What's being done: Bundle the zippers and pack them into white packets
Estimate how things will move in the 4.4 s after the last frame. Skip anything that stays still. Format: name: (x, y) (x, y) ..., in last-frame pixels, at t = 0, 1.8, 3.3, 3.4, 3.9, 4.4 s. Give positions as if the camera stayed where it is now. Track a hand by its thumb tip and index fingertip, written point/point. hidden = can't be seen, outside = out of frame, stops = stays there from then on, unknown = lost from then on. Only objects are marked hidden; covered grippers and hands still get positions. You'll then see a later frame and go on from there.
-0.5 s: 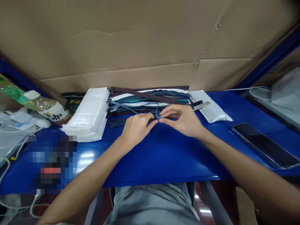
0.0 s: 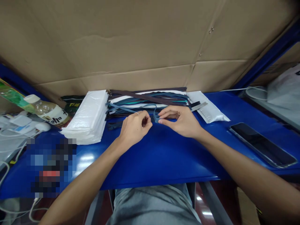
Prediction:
brown zipper: (148, 97) (148, 97) (153, 99) (152, 101) (152, 103) (152, 103)
left hand: (149, 121)/(149, 123) (116, 124)/(107, 127) (145, 111)/(145, 110) (149, 117)/(154, 116) (156, 119)/(152, 109) (156, 118)/(152, 107)
right hand: (157, 122)/(158, 116) (190, 107)/(198, 105) (162, 120)/(161, 118) (159, 123)/(155, 119) (155, 128)/(154, 126) (158, 124)/(157, 127)

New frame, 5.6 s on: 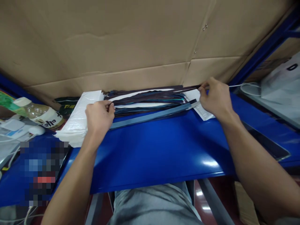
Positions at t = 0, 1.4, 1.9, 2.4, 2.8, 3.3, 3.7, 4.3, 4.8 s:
brown zipper: (152, 95) (153, 100) (149, 118) stops
white zipper: (143, 91) (143, 91) (143, 91) (143, 91) (146, 91) (148, 88) (153, 92) (159, 103) (150, 111)
right hand: (200, 90)/(199, 90) (202, 97)/(203, 92) (192, 103)/(191, 101) (182, 103)/(186, 102) (174, 108)/(178, 109) (167, 111)/(168, 112) (153, 120)/(150, 122) (184, 98)/(181, 99) (179, 104)/(180, 106)

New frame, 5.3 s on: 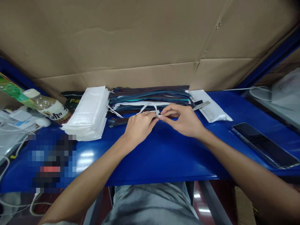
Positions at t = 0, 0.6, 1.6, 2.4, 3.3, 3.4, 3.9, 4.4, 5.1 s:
white zipper: (154, 109) (149, 107) (168, 95) (159, 114) stops
dark brown zipper: hidden hidden hidden (149, 91) (154, 89) (165, 93) (188, 107) (159, 96) (155, 106)
left hand: (157, 119)/(156, 120) (145, 112)/(145, 118) (116, 106)/(112, 110) (116, 110)/(109, 110) (124, 93)/(125, 93) (136, 98)/(137, 99) (163, 115)/(160, 116) (115, 101)/(115, 101) (159, 117)/(156, 119)
right hand: (160, 118)/(162, 116) (169, 109)/(170, 110) (221, 89)/(218, 91) (197, 98)/(208, 100) (169, 112)/(172, 112) (164, 115)/(164, 114) (161, 115)/(159, 120) (205, 95)/(203, 97) (163, 117)/(166, 113)

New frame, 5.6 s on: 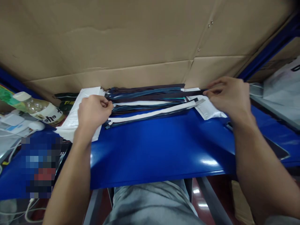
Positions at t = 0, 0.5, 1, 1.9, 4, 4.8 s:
dark brown zipper: (157, 97) (154, 112) (152, 113) hidden hidden hidden
left hand: (115, 105)/(113, 108) (116, 120)/(110, 124) (120, 115)/(112, 119) (142, 123)/(148, 117) (148, 120)/(147, 119) (154, 112)/(150, 118)
right hand: (203, 95)/(203, 91) (197, 100)/(196, 99) (188, 100)/(192, 98) (159, 120)/(155, 115) (156, 118)/(155, 120) (157, 112)/(153, 111)

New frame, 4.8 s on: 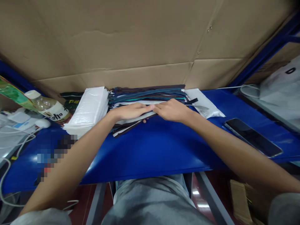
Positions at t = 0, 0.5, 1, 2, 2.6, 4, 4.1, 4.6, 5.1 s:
bundle of zippers: (151, 114) (151, 109) (149, 105) (147, 111) (142, 107) (184, 119) (183, 124) (181, 123) (177, 121)
white padded packet: (89, 108) (89, 108) (89, 108) (89, 108) (89, 108) (141, 116) (139, 116) (140, 118) (138, 119)
left hand: (156, 110)/(152, 116) (153, 108)/(148, 115) (152, 100)/(145, 111) (136, 82)/(142, 86) (125, 87)/(130, 91) (161, 120)/(162, 121) (160, 119)/(160, 120) (158, 133)/(156, 110) (159, 127)/(156, 114)
right hand: (159, 110)/(154, 110) (159, 108)/(155, 108) (154, 106)/(151, 105) (147, 96)/(144, 112) (142, 117)/(147, 122) (188, 129)/(195, 133) (188, 133)/(197, 137) (187, 131)/(196, 131) (185, 129)/(194, 127)

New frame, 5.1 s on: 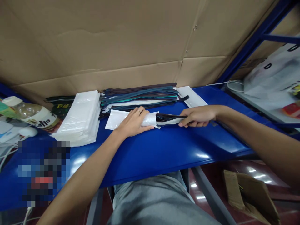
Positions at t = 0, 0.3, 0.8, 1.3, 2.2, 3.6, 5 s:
bundle of zippers: (171, 119) (160, 118) (163, 117) (156, 115) hidden hidden hidden
white padded packet: (132, 121) (133, 120) (132, 121) (131, 122) (132, 121) (130, 122) (162, 94)
left hand: (153, 127)/(150, 114) (154, 127)/(150, 115) (153, 125)/(149, 114) (154, 126)/(149, 114) (152, 121)/(150, 110) (141, 121)/(140, 111) (160, 98)/(162, 91)
right hand: (178, 127)/(187, 125) (158, 128)/(166, 124) (171, 118)/(166, 114) (152, 123)/(153, 121) (157, 121)/(155, 121) (151, 120)/(149, 119) (169, 94)/(168, 91)

